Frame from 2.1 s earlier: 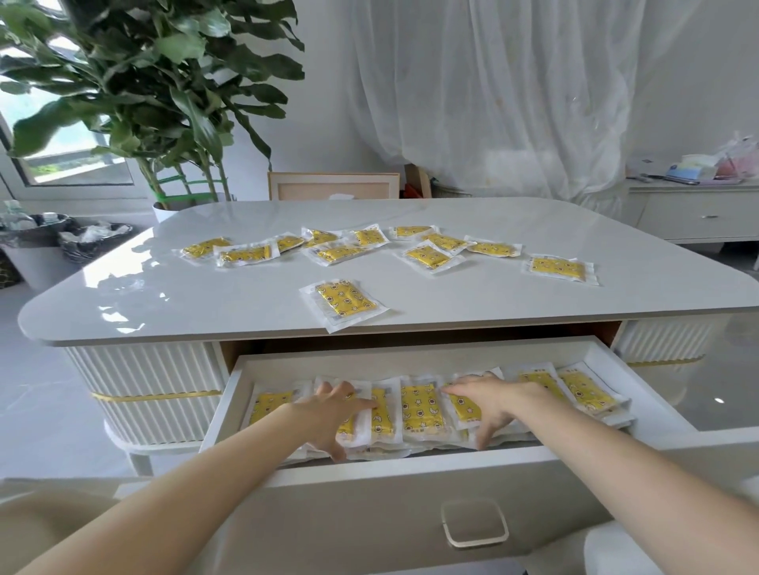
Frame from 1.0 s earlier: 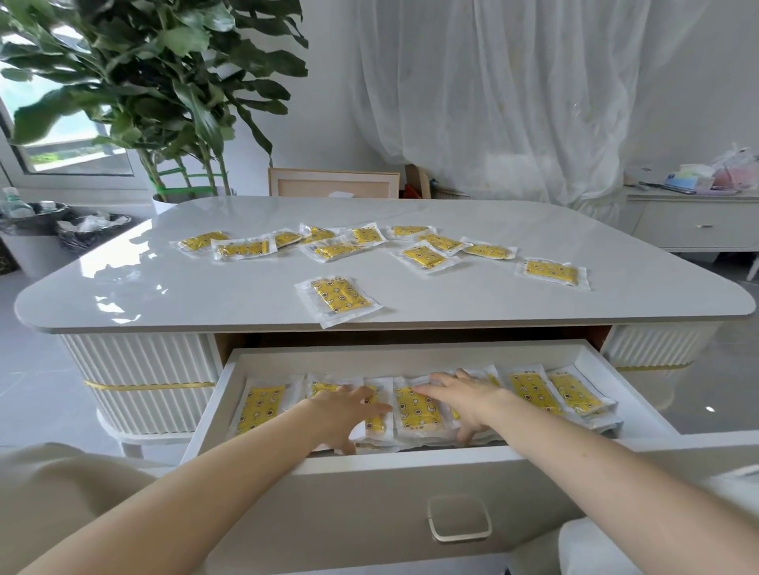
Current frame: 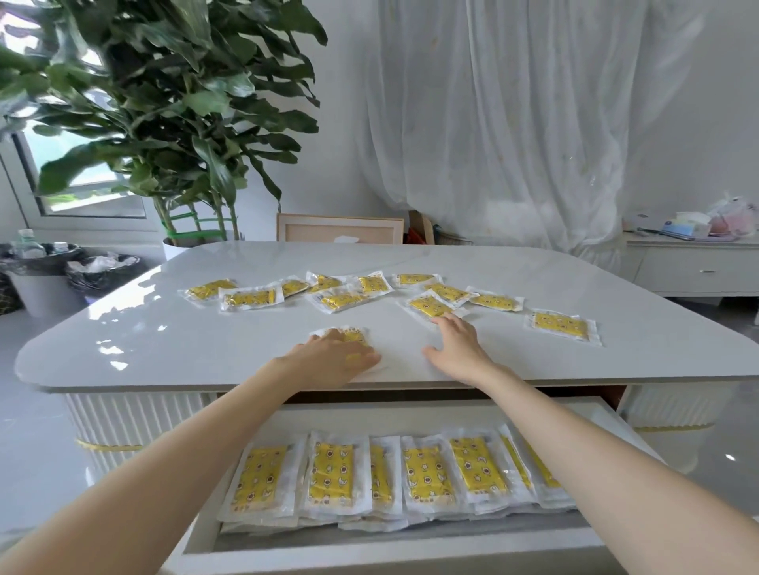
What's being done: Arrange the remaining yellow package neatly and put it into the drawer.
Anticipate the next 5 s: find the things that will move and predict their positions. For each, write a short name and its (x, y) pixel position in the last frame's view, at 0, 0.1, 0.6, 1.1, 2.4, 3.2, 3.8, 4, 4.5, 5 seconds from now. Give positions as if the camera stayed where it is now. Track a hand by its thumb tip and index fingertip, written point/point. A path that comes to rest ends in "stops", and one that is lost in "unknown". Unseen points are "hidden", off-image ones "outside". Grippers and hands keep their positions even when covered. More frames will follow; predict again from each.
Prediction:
yellow patterned packet: (351, 340) (353, 344) (336, 344) (338, 342) (305, 368) (320, 376) (329, 410) (318, 464) (309, 480) (373, 458)
yellow patterned packet: (429, 307) (429, 307) (415, 320) (412, 329) (394, 322) (396, 329) (393, 382) (412, 433) (419, 452) (437, 441)
yellow patterned packet: (447, 292) (447, 292) (454, 290) (449, 287) (397, 305) (407, 325) (412, 368) (435, 415) (446, 436) (463, 434)
left hand: (376, 358)/(375, 348) (366, 349)/(371, 342) (364, 345)/(370, 323) (364, 344)/(370, 320) (336, 356)/(318, 321) (346, 356)/(316, 326) (354, 385)/(320, 375) (340, 431)/(335, 405) (314, 454)/(293, 452) (360, 459)/(351, 454)
right hand: (427, 344)/(432, 315) (421, 335)/(427, 306) (419, 288)/(425, 295) (398, 305)/(422, 300) (381, 315)/(412, 292) (391, 327)/(418, 310) (392, 379)/(409, 364) (421, 432)/(425, 425) (428, 449)/(439, 441) (443, 441)/(454, 442)

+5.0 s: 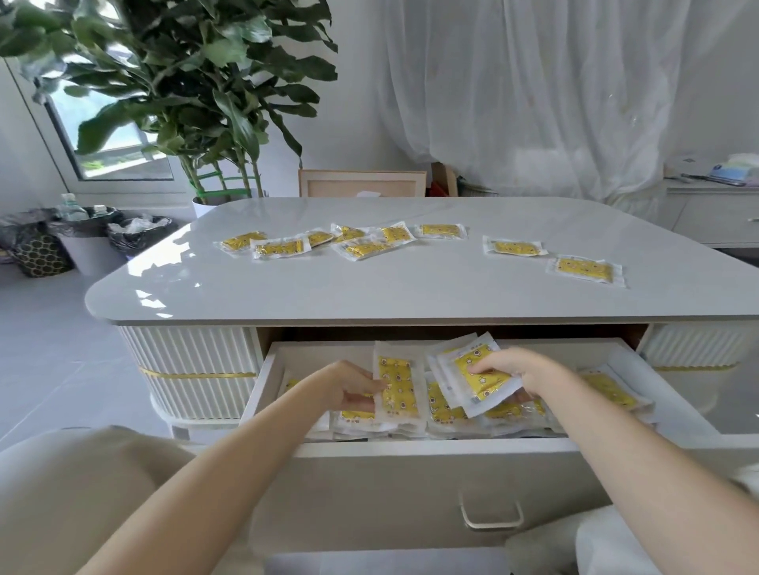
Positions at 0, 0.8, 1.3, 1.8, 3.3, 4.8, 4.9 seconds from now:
yellow patterned packet: (457, 373) (411, 367) (336, 391) (319, 401) (311, 393) stops
yellow patterned packet: (482, 371) (448, 370) (411, 379) (423, 373) (544, 387) (551, 390) (551, 390)
left hand: (386, 388)/(377, 386) (381, 360)/(378, 376) (311, 386)/(311, 374) (291, 382)/(303, 353) (431, 374)/(437, 349) (459, 284)/(459, 272) (458, 281)/(458, 272)
right hand: (463, 375)/(473, 377) (431, 373)/(437, 375) (398, 382)/(403, 379) (411, 376)/(415, 369) (551, 375)/(556, 361) (540, 281)/(550, 270) (538, 275)/(554, 266)

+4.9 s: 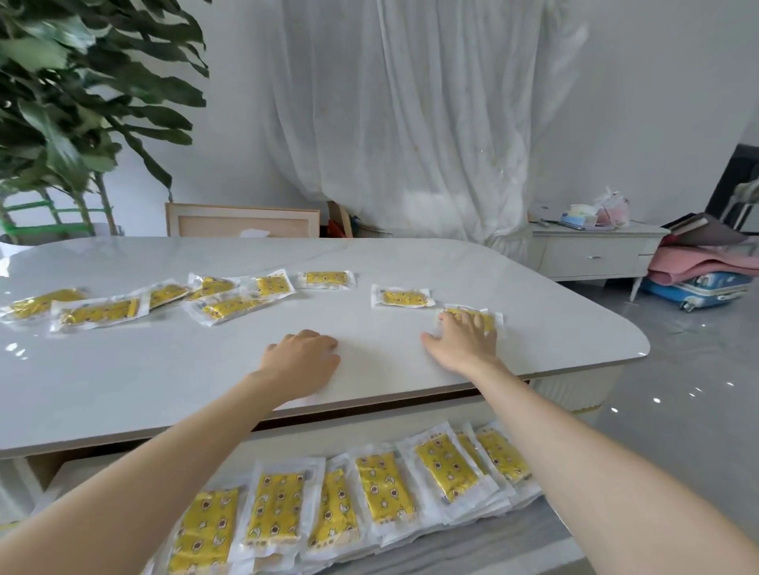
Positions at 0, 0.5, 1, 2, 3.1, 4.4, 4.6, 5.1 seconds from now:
yellow patterned packet: (472, 319) (457, 321) (352, 340) (352, 340) (352, 340) (330, 345) (319, 354) (283, 386)
yellow patterned packet: (403, 298) (403, 298) (395, 297) (385, 304) (352, 326) (340, 336) (329, 345) (300, 370)
yellow patterned packet: (230, 307) (230, 307) (230, 307) (221, 303) (221, 304) (247, 327) (230, 342) (155, 400)
left hand: (337, 348)/(339, 334) (310, 330)/(315, 323) (269, 319)/(274, 306) (255, 310)/(257, 298) (249, 309)/(250, 301) (250, 326)/(232, 327) (239, 345)/(220, 328) (192, 391)/(148, 391)
right hand: (426, 332)/(441, 319) (386, 328)/(417, 325) (383, 298)/(379, 288) (359, 307)/(392, 291) (377, 318)/(339, 314) (324, 351)/(351, 307) (309, 364)/(340, 321) (276, 392)/(310, 344)

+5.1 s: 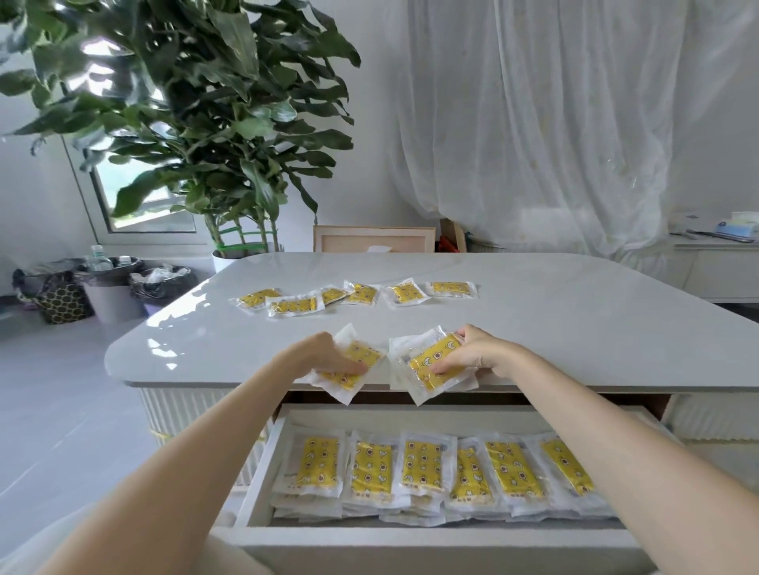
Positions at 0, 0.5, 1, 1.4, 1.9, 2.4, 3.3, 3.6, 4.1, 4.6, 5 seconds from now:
yellow patterned packet: (427, 370) (456, 452) (475, 468) (449, 463) (440, 455) (420, 453) (402, 460) (406, 465) stops
yellow patterned packet: (438, 360) (470, 432) (489, 452) (463, 441) (456, 437) (465, 434) (490, 461) (491, 467) (492, 458) stops
yellow patterned packet: (351, 364) (390, 454) (349, 461) (351, 468) stops
left hand: (366, 364)/(333, 362) (395, 446)/(378, 437) (333, 464)/(332, 455) (413, 435)/(405, 451) (441, 477)/(432, 467) (427, 450)/(426, 452) (394, 457)/(383, 462) (397, 453)/(374, 439) (378, 379)/(372, 378) (315, 320)/(306, 297) (299, 290)/(284, 277)
right hand: (427, 371)/(448, 339) (473, 444)/(465, 409) (490, 459)/(488, 435) (462, 444)/(461, 431) (462, 429)/(464, 419) (499, 432)/(498, 431) (492, 442)/(490, 421) (481, 484)/(467, 456) (415, 358)/(405, 352) (366, 322)/(374, 296) (341, 299)/(344, 285)

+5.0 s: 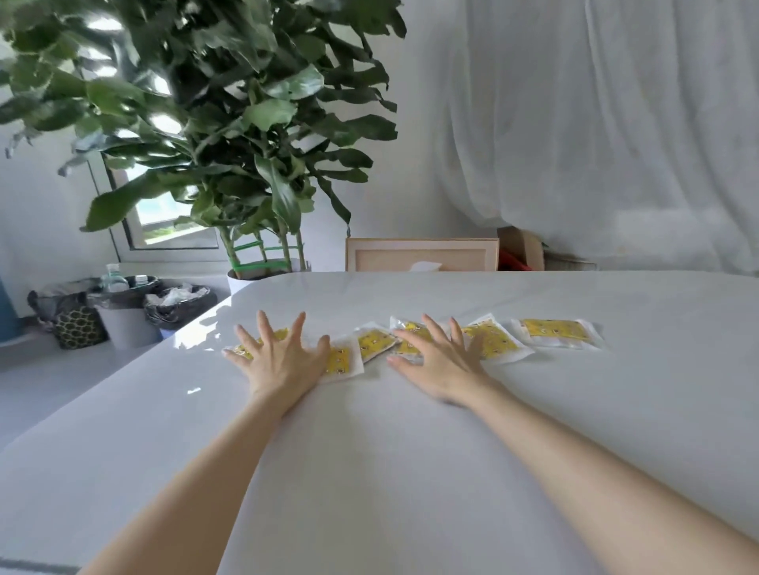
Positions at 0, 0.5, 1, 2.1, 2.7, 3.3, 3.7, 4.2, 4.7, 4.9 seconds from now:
yellow patterned packet: (259, 345) (291, 365) (371, 452) (383, 521) (375, 521) (382, 546) (398, 554) outside outside outside
yellow patterned packet: (330, 359) (337, 396) (414, 503) (396, 496) (389, 501) (396, 519) (407, 524) outside outside outside
yellow patterned packet: (375, 344) (375, 344) (504, 488) (609, 539) (583, 460) (558, 434) (576, 426) outside outside outside
yellow patterned packet: (412, 341) (431, 372) (559, 452) hidden (671, 506) stops
yellow patterned packet: (491, 340) (503, 354) (585, 393) stops
left hand: (325, 337)/(303, 315) (338, 373)/(334, 360) (420, 467)/(402, 438) (426, 495)/(392, 415) (415, 482)/(372, 457) (429, 519)/(385, 468) (441, 510)/(393, 448) outside/(487, 465) outside outside
right hand: (389, 354)/(393, 328) (406, 393)/(409, 369) (510, 443)/(562, 473) (531, 548)/(561, 442) (591, 493)/(570, 396) (566, 433)/(572, 377) (585, 424)/(582, 393) (737, 553)/(693, 534) outside outside

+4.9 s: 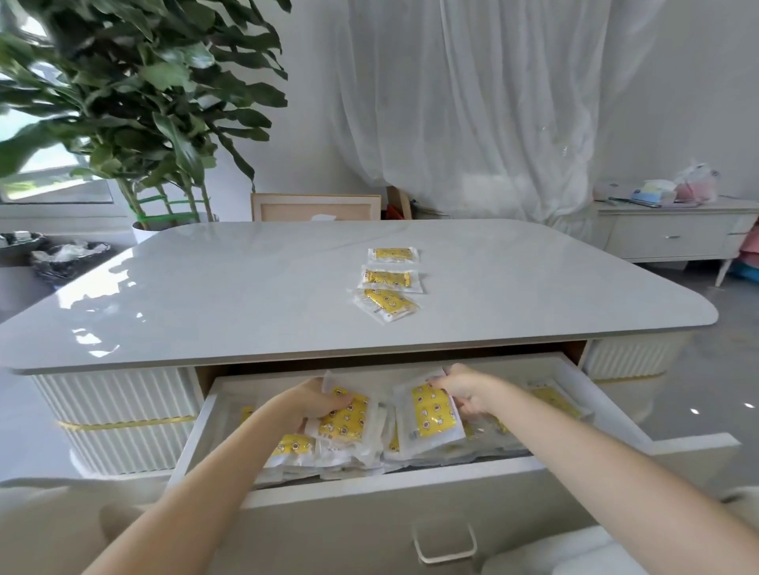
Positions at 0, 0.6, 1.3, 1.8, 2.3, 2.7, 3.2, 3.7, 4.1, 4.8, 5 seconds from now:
yellow patterned packet: (353, 424) (376, 415) (410, 408) (466, 399) (468, 410) (476, 411) stops
yellow patterned packet: (345, 416) (361, 408) (279, 426) (279, 438) (281, 440) (286, 440) (287, 431) stops
yellow patterned packet: (432, 409) (417, 426) (411, 422) stops
yellow patterned packet: (388, 301) (388, 301) (388, 301) (388, 301) (388, 301) (388, 301) (388, 301) (362, 301) (367, 299) (355, 303) (325, 313)
yellow patterned packet: (388, 279) (388, 279) (388, 279) (388, 279) (388, 279) (388, 279) (388, 279) (388, 279) (385, 275) (366, 277) (329, 282)
left hand: (357, 397)/(348, 402) (358, 394)/(360, 403) (287, 397)/(261, 383) (310, 452)/(308, 399) (326, 463)/(336, 397) (320, 465)/(336, 400) (341, 352)/(350, 341) (332, 299)/(332, 274) (386, 293)/(390, 277) (367, 290)/(369, 282) (337, 300)/(337, 294)
right hand: (425, 385)/(432, 386) (393, 394)/(402, 392) (424, 396)/(425, 394) (487, 385)/(484, 381) (437, 428)/(433, 384) (464, 439)/(434, 390) (405, 327)/(397, 324) (390, 303)/(372, 298) (410, 262)/(406, 253) (399, 261)/(391, 262) (396, 273)/(389, 276)

